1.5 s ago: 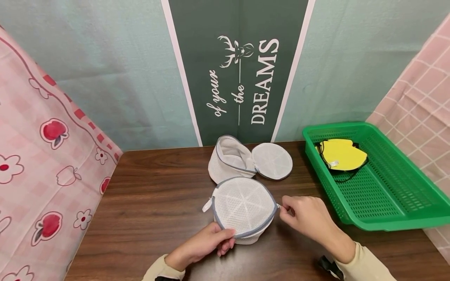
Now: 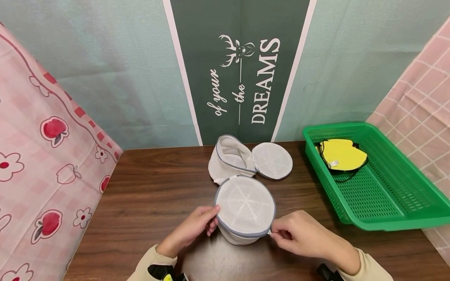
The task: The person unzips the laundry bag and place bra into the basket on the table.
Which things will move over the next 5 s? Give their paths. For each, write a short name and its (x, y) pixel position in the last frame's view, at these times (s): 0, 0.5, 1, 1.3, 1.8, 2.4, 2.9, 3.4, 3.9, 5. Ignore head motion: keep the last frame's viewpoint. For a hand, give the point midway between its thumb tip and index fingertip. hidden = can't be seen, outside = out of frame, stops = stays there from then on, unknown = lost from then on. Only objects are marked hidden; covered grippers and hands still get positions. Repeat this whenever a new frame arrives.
left hand: (222, 218) (219, 211) (217, 206) (217, 212) (228, 235) (236, 241) (236, 242) (235, 242) stops
right hand: (282, 242) (273, 247) (267, 249) (267, 249) (264, 248) (260, 249) (260, 249) (262, 247) (265, 245) (283, 234)

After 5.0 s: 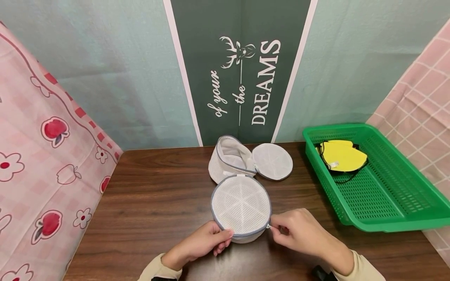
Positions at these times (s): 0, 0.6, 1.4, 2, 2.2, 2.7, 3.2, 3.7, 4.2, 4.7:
left hand: (233, 244) (231, 244) (229, 245) (229, 246) (229, 246) (228, 245) (224, 237) (224, 228) (218, 216) (218, 214)
right hand: (283, 235) (289, 229) (291, 218) (290, 207) (290, 207) (291, 212) (291, 224) (288, 233) (281, 242) (272, 245)

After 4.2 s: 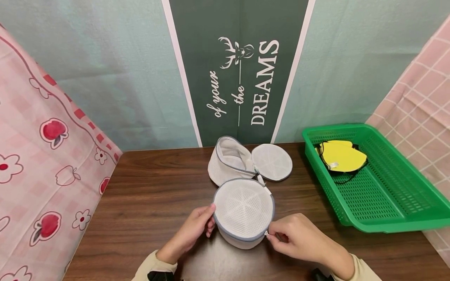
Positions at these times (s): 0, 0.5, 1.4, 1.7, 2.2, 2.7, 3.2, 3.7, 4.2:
left hand: (217, 217) (217, 215) (227, 238) (231, 240) stops
right hand: (280, 243) (271, 246) (264, 248) (261, 250) (258, 249) (255, 249) (258, 245) (269, 240) (278, 235)

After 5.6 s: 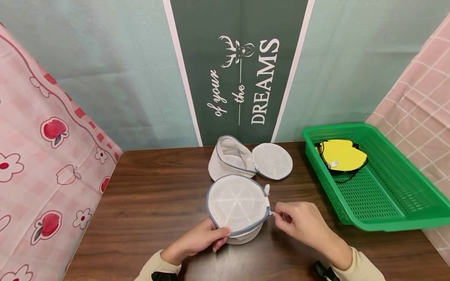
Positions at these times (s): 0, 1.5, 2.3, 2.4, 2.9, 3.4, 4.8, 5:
left hand: (230, 241) (212, 212) (213, 214) (213, 214) (214, 214) (213, 212) (219, 219) (220, 221)
right hand: (285, 220) (275, 216) (239, 230) (237, 233) (236, 238) (236, 236) (231, 234) (231, 234)

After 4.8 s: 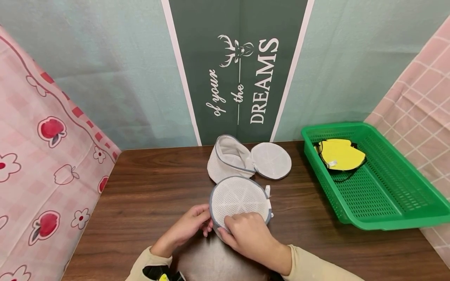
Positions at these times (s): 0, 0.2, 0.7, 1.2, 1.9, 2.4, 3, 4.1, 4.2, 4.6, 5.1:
left hand: (218, 219) (220, 220) (222, 224) (219, 222) (215, 220) (212, 219) (207, 217) stops
right hand: (231, 233) (231, 233) (229, 234) (229, 233) (243, 221) (263, 207) (297, 195) (331, 202) (331, 203) (328, 210) (320, 219)

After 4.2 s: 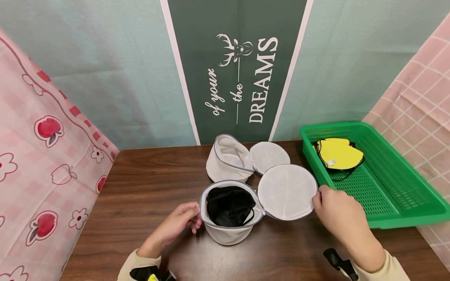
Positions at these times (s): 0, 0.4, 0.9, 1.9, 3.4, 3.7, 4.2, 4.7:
right hand: (329, 202) (327, 210) (318, 218) (308, 218) (246, 197) (239, 196) (232, 196) (231, 194)

